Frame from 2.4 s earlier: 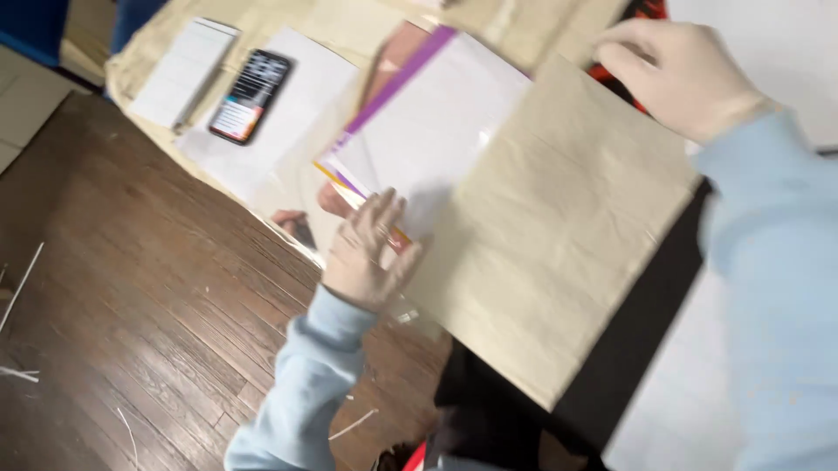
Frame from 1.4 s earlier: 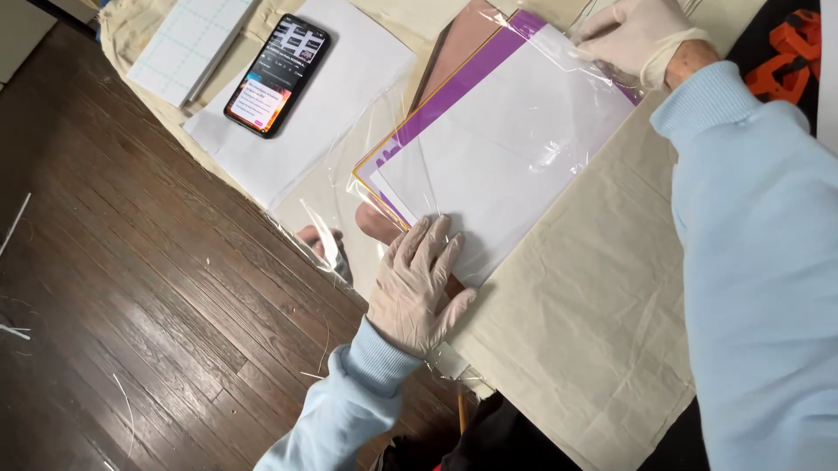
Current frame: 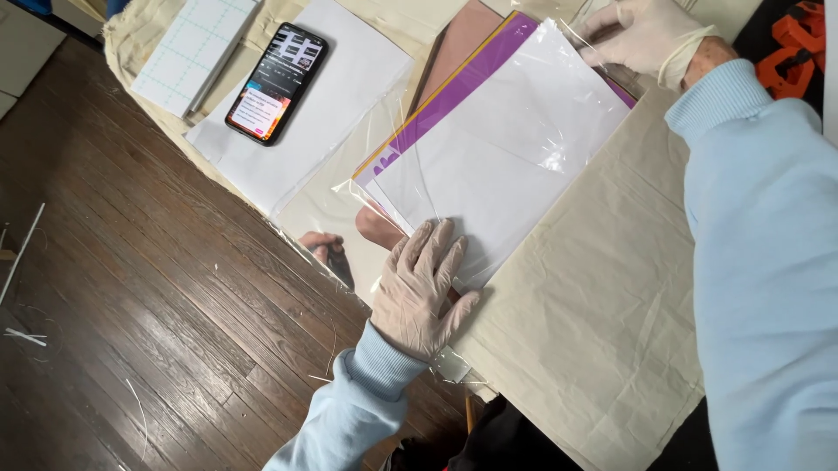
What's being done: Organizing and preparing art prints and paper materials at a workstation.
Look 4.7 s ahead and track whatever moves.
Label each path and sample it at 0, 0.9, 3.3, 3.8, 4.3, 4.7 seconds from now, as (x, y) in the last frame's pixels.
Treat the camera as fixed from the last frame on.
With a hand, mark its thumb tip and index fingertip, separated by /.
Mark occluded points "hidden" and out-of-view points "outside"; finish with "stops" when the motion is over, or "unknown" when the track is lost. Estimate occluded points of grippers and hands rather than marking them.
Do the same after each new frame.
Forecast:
purple art print with yellow figure: (498, 141) (520, 124) outside outside outside outside
left hand: (479, 296)/(456, 238) (475, 292)/(457, 234) outside outside outside outside
right hand: (584, 59)/(581, 32) (583, 44)/(581, 29) outside unknown

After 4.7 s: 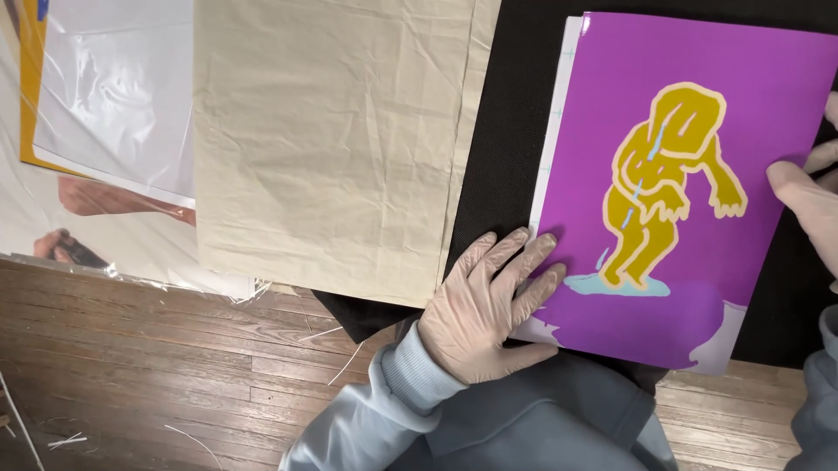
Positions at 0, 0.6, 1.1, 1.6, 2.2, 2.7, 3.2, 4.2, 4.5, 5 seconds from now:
left hand: (555, 351)/(560, 262) (552, 354)/(564, 259) (551, 354)/(563, 262) (549, 351)/(562, 262) (546, 350)/(561, 260) (546, 350)/(564, 265) (544, 353)/(562, 263) (552, 347)/(559, 259) (600, 215)/(586, 125) (610, 159)/(590, 74)
right hand: (769, 166)/(779, 121) (782, 161)/(779, 167) (774, 159)/(779, 129) (771, 156)/(773, 115) (766, 164)/(779, 94) (766, 162)/(771, 104) (769, 155)/(766, 110) (772, 160)/(829, 84) (766, 158)/(815, 88) (771, 164)/(812, 100)

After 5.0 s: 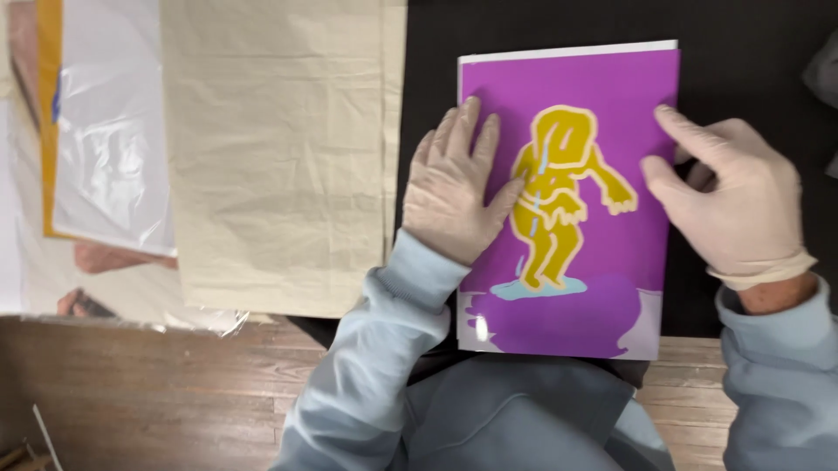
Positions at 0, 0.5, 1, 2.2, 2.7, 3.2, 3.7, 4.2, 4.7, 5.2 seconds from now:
purple art print with yellow figure: (564, 207) (566, 202) (564, 208) (597, 200) (692, 105) outside stops
white adhesive board with green grid backing: (562, 199) (562, 199) (562, 199) (562, 199) (562, 199) (562, 199) (551, 197) (552, 211) stops
left hand: (517, 179)/(486, 111) (512, 182)/(478, 117) (510, 182)/(473, 116) (517, 177)/(472, 114) (497, 273)/(470, 190) (502, 360)/(509, 279) (496, 336)/(501, 284) (495, 345)/(498, 295) (481, 341)/(498, 294) (464, 321)/(499, 303)
right hand: (648, 165)/(663, 108) (632, 166)/(650, 109) (638, 169)/(655, 115) (679, 156)/(695, 95) unknown

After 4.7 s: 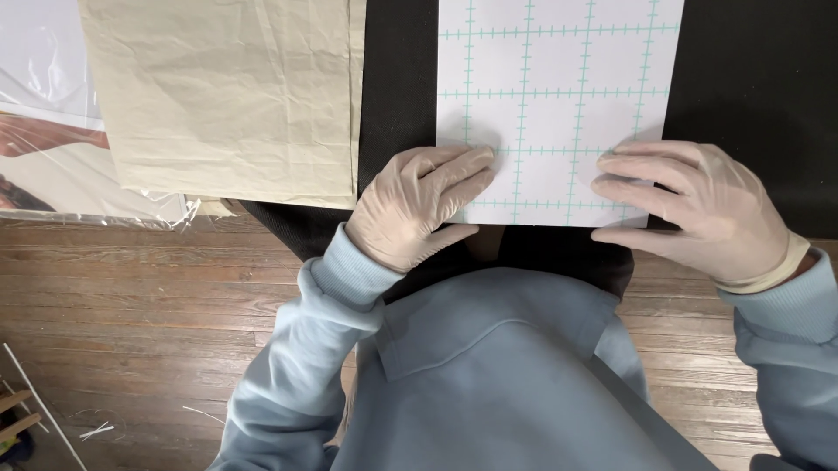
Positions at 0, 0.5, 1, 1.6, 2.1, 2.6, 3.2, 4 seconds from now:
white adhesive board with green grid backing: (553, 71) (557, 62) (605, 22) (634, 165) (623, 73) (540, 49) (531, 48) (529, 44)
left hand: (472, 230)/(492, 166) (453, 200)/(493, 166) (502, 256)/(492, 177) (471, 279)/(524, 110) (489, 223)/(481, 185) (490, 260)/(488, 240) (462, 240)/(470, 157) (488, 222)/(490, 137)
right hand: (604, 239)/(603, 187) (613, 258)/(615, 194) (745, 172)/(764, 102) (819, 151)/(802, 120) (670, 240)/(702, 134) (598, 229)/(593, 187) (605, 236)/(609, 169) (620, 313)/(620, 251)

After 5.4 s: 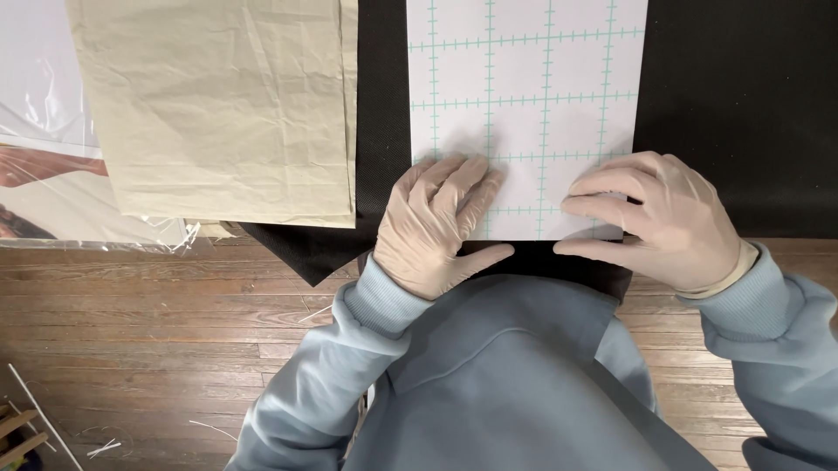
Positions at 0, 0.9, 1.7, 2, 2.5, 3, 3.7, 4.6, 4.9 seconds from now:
white adhesive board with green grid backing: (522, 76) (519, 74) (522, 73) (522, 71) (523, 73) (539, 68) (526, 68) stops
left hand: (507, 248)/(494, 168) (500, 249)/(490, 172) (470, 258)/(480, 180) (476, 247)/(480, 177) (477, 233)/(479, 178) (529, 292)/(538, 246) (538, 297)/(521, 221) (532, 286)/(520, 212) (532, 285)/(521, 212)
right hand: (565, 245)/(572, 203) (569, 239)/(569, 208) (569, 232)/(576, 210) (572, 225)/(580, 210) (578, 223)/(581, 210) (583, 224)/(591, 211) (590, 240)/(596, 221) (527, 297)/(546, 222) (521, 298)/(547, 218)

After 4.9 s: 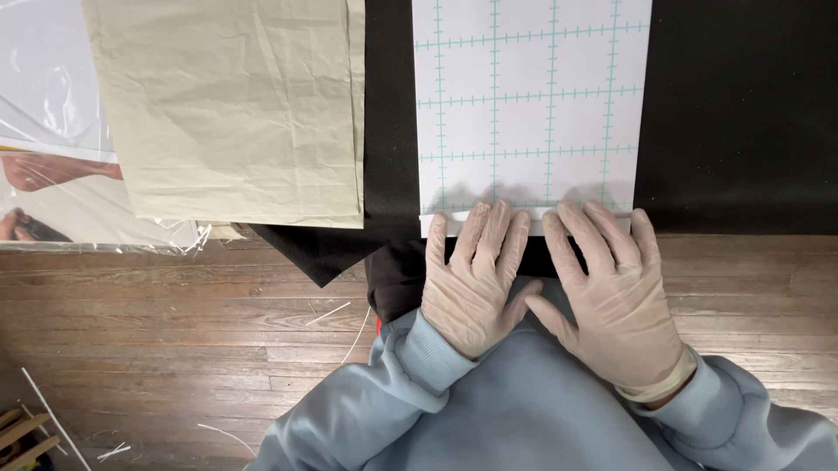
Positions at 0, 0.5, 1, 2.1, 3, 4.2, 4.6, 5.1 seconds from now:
left hand: (535, 286)/(522, 214) (535, 284)/(522, 213) (534, 286)/(523, 215) (497, 249)/(518, 214) (486, 219)/(490, 213) (478, 224)/(498, 211) (478, 222)/(502, 209) (477, 223)/(484, 214)
right hand: (523, 300)/(548, 220) (522, 291)/(547, 222) (520, 301)/(549, 219) (569, 252)/(552, 221) (587, 236)/(573, 223) (597, 239)/(591, 226) (547, 249)/(525, 229) (560, 247)/(550, 227)

